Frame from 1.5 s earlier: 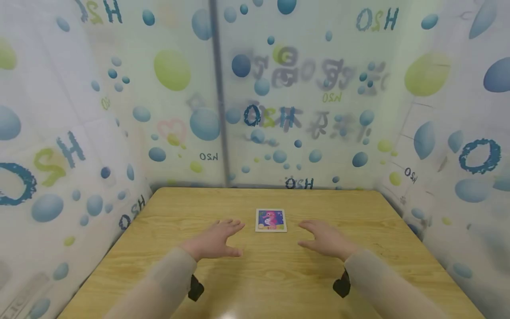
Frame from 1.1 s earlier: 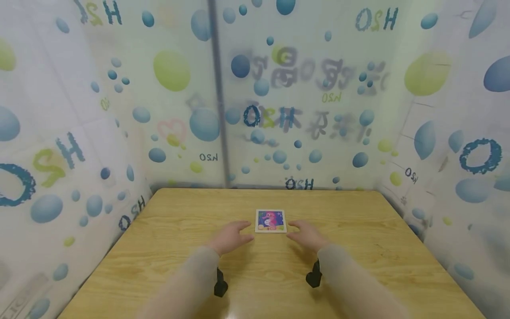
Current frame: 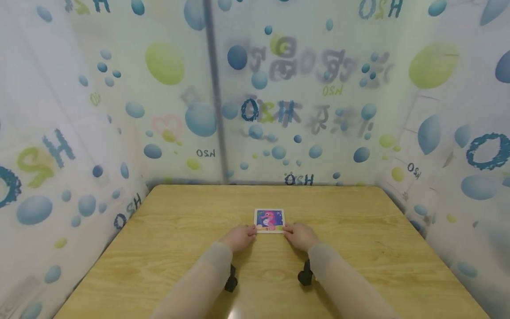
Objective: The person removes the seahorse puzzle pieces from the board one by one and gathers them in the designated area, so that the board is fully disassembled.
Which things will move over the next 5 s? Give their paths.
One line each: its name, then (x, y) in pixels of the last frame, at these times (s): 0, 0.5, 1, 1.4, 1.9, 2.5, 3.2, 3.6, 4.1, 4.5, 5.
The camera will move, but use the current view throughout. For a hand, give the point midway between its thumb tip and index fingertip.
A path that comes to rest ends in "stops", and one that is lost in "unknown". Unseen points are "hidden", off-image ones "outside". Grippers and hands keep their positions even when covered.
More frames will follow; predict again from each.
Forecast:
white-framed seahorse puzzle board: (269, 221) (270, 227) (270, 236) (270, 244) (270, 249) (269, 254) stops
blue and green puzzle piece: (261, 214) (260, 219) (260, 228) (260, 234) (260, 240) stops
pink seahorse head puzzle piece: (269, 214) (269, 220) (270, 229) (269, 235) (269, 241) stops
left hand: (253, 232) (252, 240) (251, 252) (251, 261) (252, 268) (250, 276) (258, 267) stops
right hand: (278, 231) (279, 239) (280, 251) (281, 259) (283, 267) (283, 272) stops

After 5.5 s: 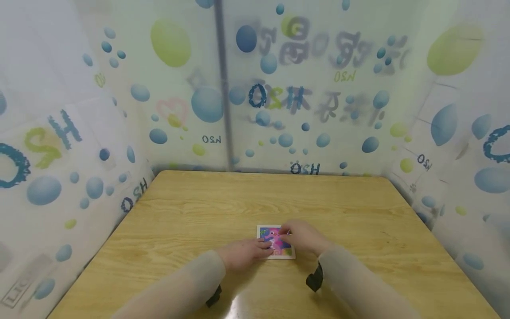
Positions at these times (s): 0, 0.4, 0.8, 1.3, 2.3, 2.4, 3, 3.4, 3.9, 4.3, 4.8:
right hand: (275, 238) (261, 230) (258, 231) stops

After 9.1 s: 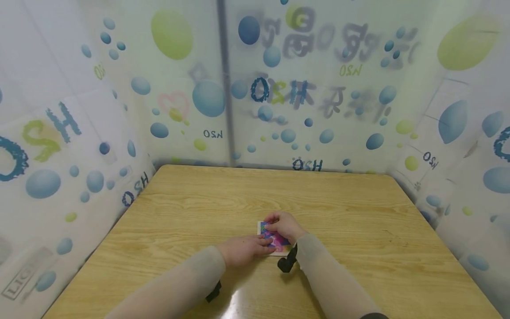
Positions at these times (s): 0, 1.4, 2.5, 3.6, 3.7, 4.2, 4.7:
blue and green puzzle piece: (265, 226) (265, 225) (284, 212) (316, 209) stops
right hand: (260, 225) (261, 223) (280, 209) (313, 208) (313, 207) (314, 207) (295, 203)

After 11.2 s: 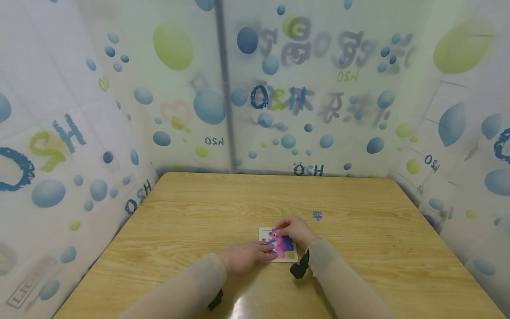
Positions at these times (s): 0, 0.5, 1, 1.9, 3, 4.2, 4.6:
pink seahorse head puzzle piece: (276, 233) (276, 233) (276, 234) (275, 233) (298, 218) (336, 214) (333, 217)
right hand: (272, 231) (272, 231) (272, 231) (272, 233) (297, 213) (334, 212) (333, 215)

